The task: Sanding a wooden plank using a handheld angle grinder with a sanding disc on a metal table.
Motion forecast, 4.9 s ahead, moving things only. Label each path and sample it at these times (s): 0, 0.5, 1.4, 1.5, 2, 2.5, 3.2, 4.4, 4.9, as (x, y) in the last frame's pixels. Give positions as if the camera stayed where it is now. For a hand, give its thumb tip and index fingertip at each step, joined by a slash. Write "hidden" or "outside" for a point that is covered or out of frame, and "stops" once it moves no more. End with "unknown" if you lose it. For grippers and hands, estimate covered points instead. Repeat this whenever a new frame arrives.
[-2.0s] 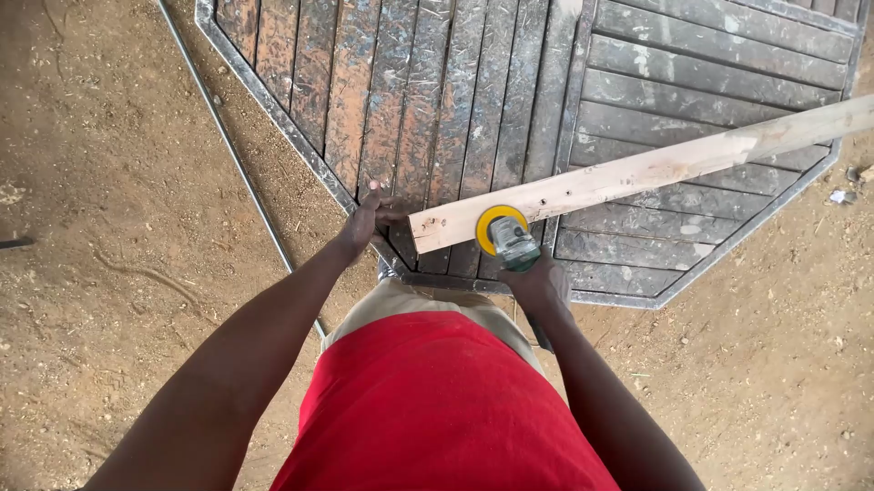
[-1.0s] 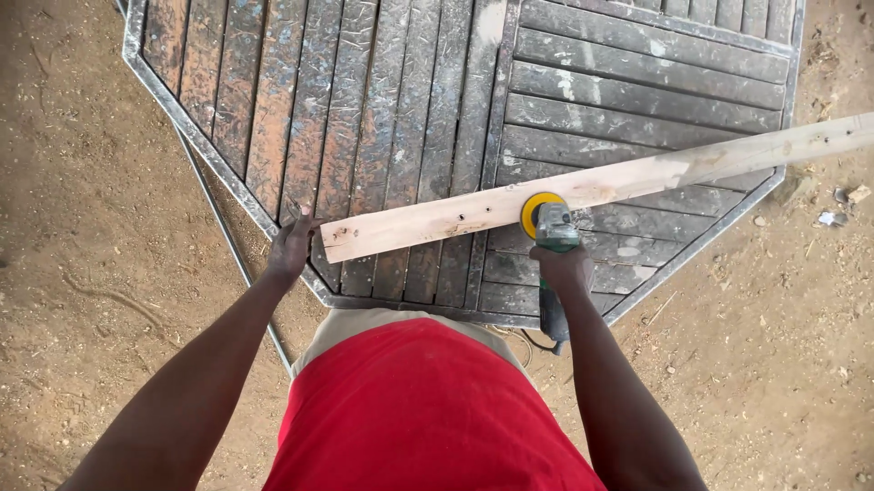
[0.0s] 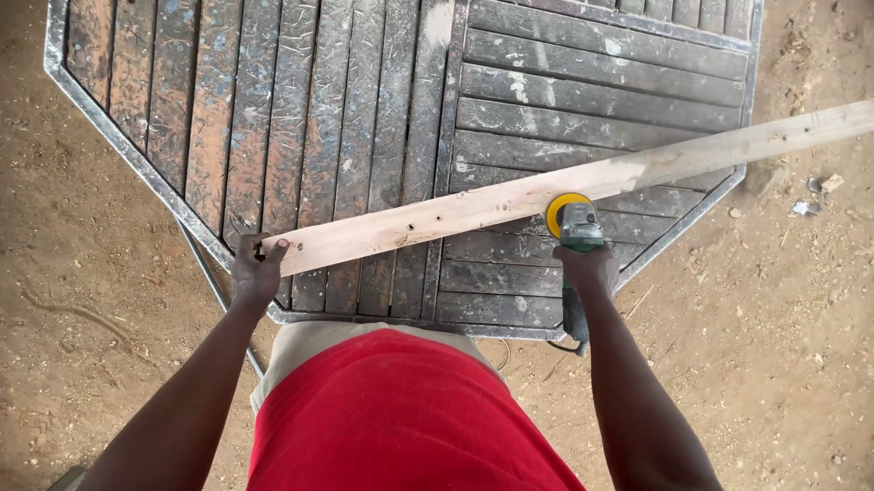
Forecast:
long pale wooden plank: (594, 180) (602, 179) (610, 178) (621, 172) (612, 175) (580, 184) (611, 176) (602, 178) (591, 180)
angle grinder with yellow sanding disc: (580, 237) (436, 259) (575, 222) (605, 211) (585, 213) (627, 192) (577, 201) (476, 216) (540, 199)
left hand: (287, 241)/(272, 236) (286, 241)/(267, 237) (296, 245)/(269, 237) (297, 245)/(270, 238) (298, 246)/(269, 238) (296, 244)/(268, 237) (296, 245)/(269, 238) (251, 229)/(268, 237) (257, 232)/(272, 238)
right hand: (548, 252)/(580, 247) (428, 285)/(455, 257) (556, 246)/(582, 228) (580, 233)/(607, 221) (567, 237)/(592, 218) (602, 213)/(626, 200) (558, 226)/(584, 206) (449, 245)/(488, 221) (514, 226)/(546, 212)

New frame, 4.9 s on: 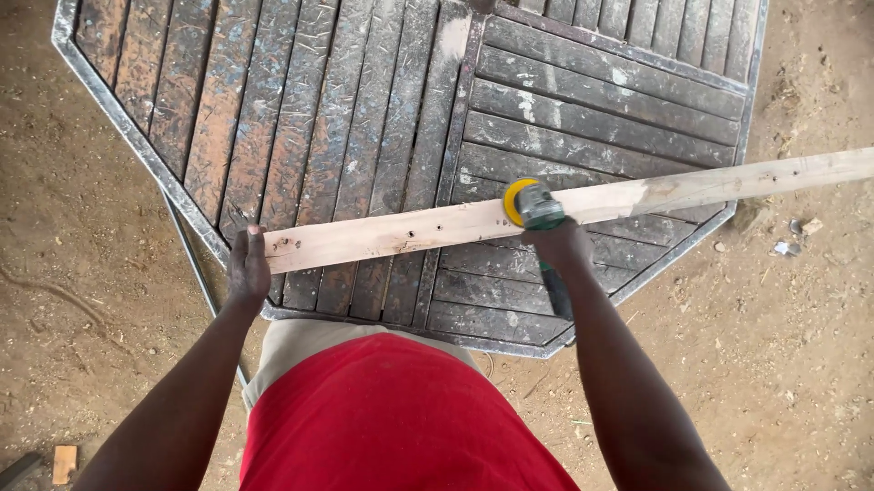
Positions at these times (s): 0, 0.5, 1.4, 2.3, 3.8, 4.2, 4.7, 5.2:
long pale wooden plank: (595, 203) (590, 205) (602, 205) (608, 203) (622, 201) (612, 205) (598, 209) (545, 212)
angle grinder with yellow sanding disc: (544, 217) (425, 267) (402, 273) (471, 278) (599, 234) (433, 254) (569, 231) (371, 269)
right hand: (517, 241)/(548, 231) (411, 296)/(443, 267) (390, 296)/(422, 273) (453, 302)/(483, 283) (571, 251)/(599, 248) (421, 279)/(451, 254) (545, 249)/(571, 243) (346, 295)/(391, 266)

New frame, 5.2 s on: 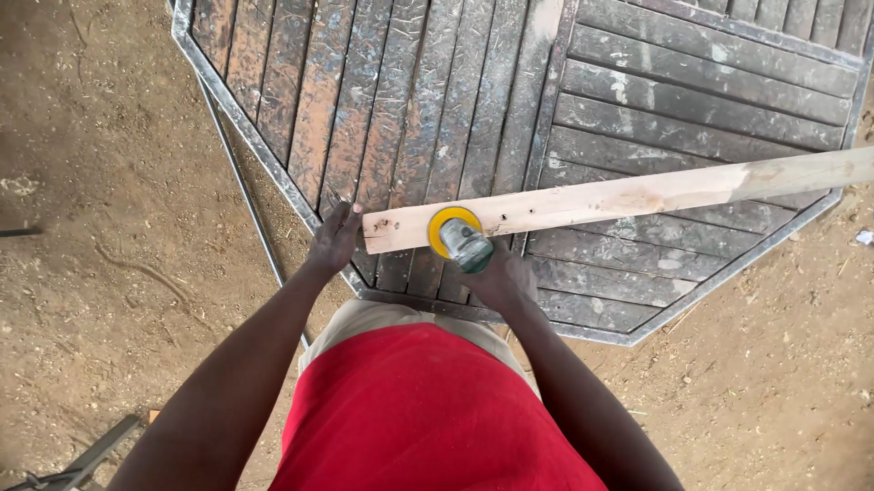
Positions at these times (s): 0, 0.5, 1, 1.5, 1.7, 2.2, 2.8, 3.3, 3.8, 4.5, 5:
long pale wooden plank: (658, 192) (627, 189) (621, 186) (612, 187) (617, 187) (612, 188) (612, 187) (609, 187) (617, 185) (638, 182) (657, 179)
angle grinder with yellow sanding disc: (471, 251) (521, 224) (444, 232) (420, 252) (406, 254) (419, 248) (419, 244) (439, 246) (466, 251) (404, 268) (540, 262)
left hand: (359, 200)/(363, 217) (334, 189)/(360, 215) (318, 176)/(355, 200) (322, 171)/(360, 205) (322, 172)/(365, 203) (323, 176)/(368, 208) (325, 177)/(370, 211) (324, 178)/(369, 210) (322, 175)/(367, 208) (330, 179)/(362, 201) (341, 180)/(360, 196)
right hand: (451, 276)/(488, 248) (491, 244)/(525, 235) (416, 251)/(458, 239) (391, 277)/(435, 249) (377, 277)/(426, 255) (394, 272)/(437, 245) (393, 265)/(434, 248) (409, 266)/(454, 250) (433, 272)/(479, 258) (378, 290)/(423, 269) (509, 275)/(546, 272)

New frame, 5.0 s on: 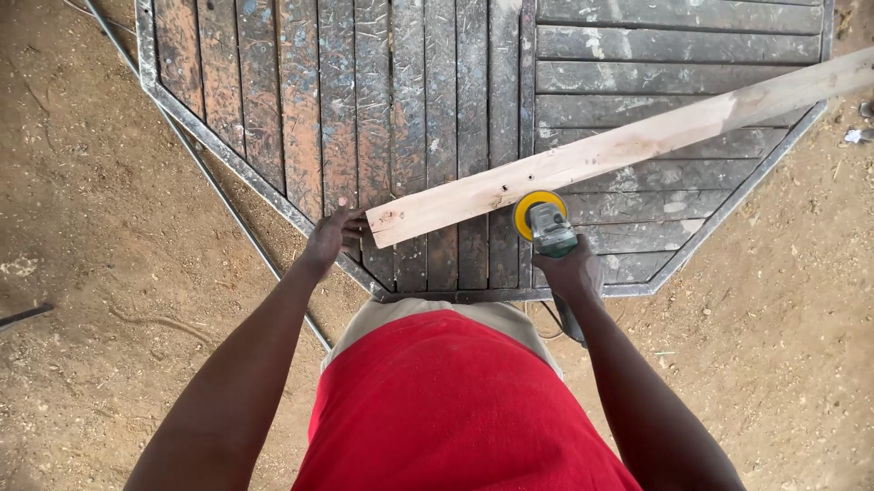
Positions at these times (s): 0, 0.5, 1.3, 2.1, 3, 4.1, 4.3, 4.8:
long pale wooden plank: (653, 135) (696, 126) (708, 119) (709, 119) (718, 119) (685, 146) (648, 160) (480, 214)
angle grinder with yellow sanding disc: (554, 239) (550, 217) (706, 169) (695, 180) (677, 160) (639, 273) (617, 282) (561, 290)
left hand: (346, 200)/(366, 210) (372, 203)/(371, 219) (395, 210)/(370, 215) (414, 218)/(376, 216) (393, 210)/(375, 210) (498, 240)/(496, 203) (450, 261)/(441, 219) (252, 320)/(236, 280)
right hand: (528, 258)/(562, 247) (534, 244)/(565, 213) (680, 182)/(714, 175) (671, 196)/(701, 188) (645, 182)/(673, 173) (603, 283)/(633, 281) (578, 292)/(612, 287) (532, 310)/(560, 301)

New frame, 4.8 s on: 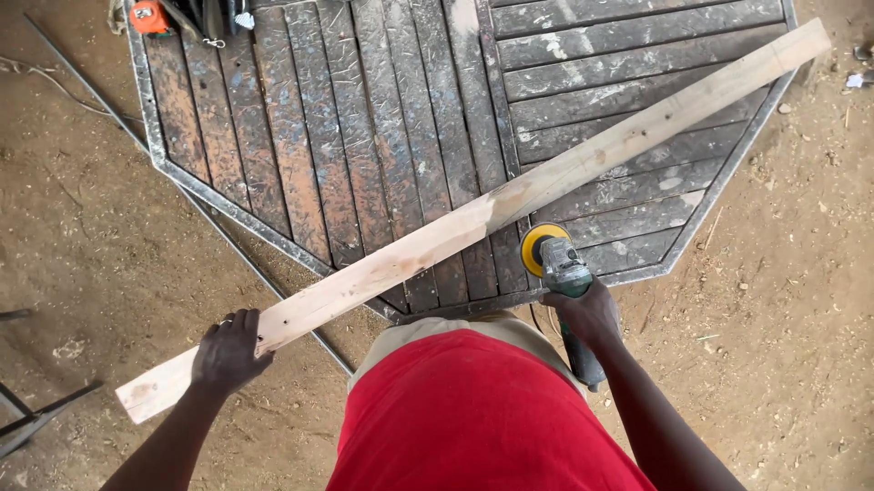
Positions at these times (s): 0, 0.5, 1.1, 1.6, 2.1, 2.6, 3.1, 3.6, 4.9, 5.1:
long pale wooden plank: (478, 220) (456, 234) (453, 226) (453, 233) stops
angle grinder with yellow sanding disc: (565, 276) (535, 271) (479, 267) (585, 197) (598, 176) (514, 212) (643, 148) (464, 243) (547, 224) (633, 183)
left hand: (275, 356)/(256, 320) (321, 337)/(288, 283) (379, 302)/(335, 274) (372, 302)/(333, 279) (377, 301)/(335, 277) (379, 297)/(335, 273) (380, 298)/(337, 276) (386, 294)/(335, 273) (377, 296)/(336, 277) (377, 296)/(335, 277)
right hand: (539, 300)/(567, 287) (507, 294)/(538, 280) (467, 299)/(498, 267) (564, 224)/(595, 206) (577, 205)/(612, 184) (500, 239)/(532, 208) (620, 173)/(652, 161) (466, 266)/(483, 225) (536, 254)/(564, 226) (610, 210)/(642, 195)

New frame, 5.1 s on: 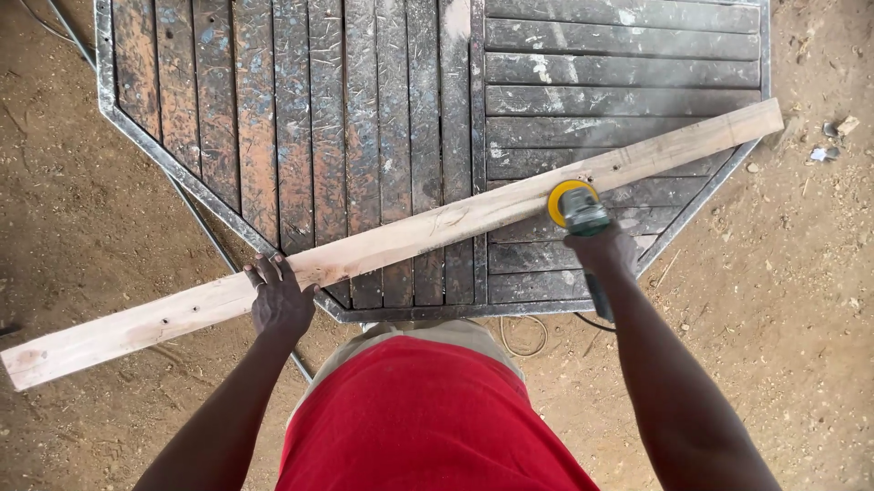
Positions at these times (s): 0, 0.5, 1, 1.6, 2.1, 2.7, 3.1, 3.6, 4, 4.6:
long pale wooden plank: (406, 239) (403, 240) (406, 237) (407, 238) (412, 236) (416, 234) stops
angle grinder with yellow sanding disc: (587, 220) (472, 261) (508, 253) (547, 229) (550, 215) (512, 246) (638, 215) (520, 248) (659, 181) (548, 215)
right hand: (561, 242)/(593, 232) (456, 287)/(485, 267) (491, 280)/(521, 261) (526, 254)/(560, 238) (522, 240)/(554, 225) (495, 272)/(525, 255) (610, 234)/(641, 225) (511, 272)/(532, 253) (628, 199)/(661, 191) (537, 240)/(560, 221)

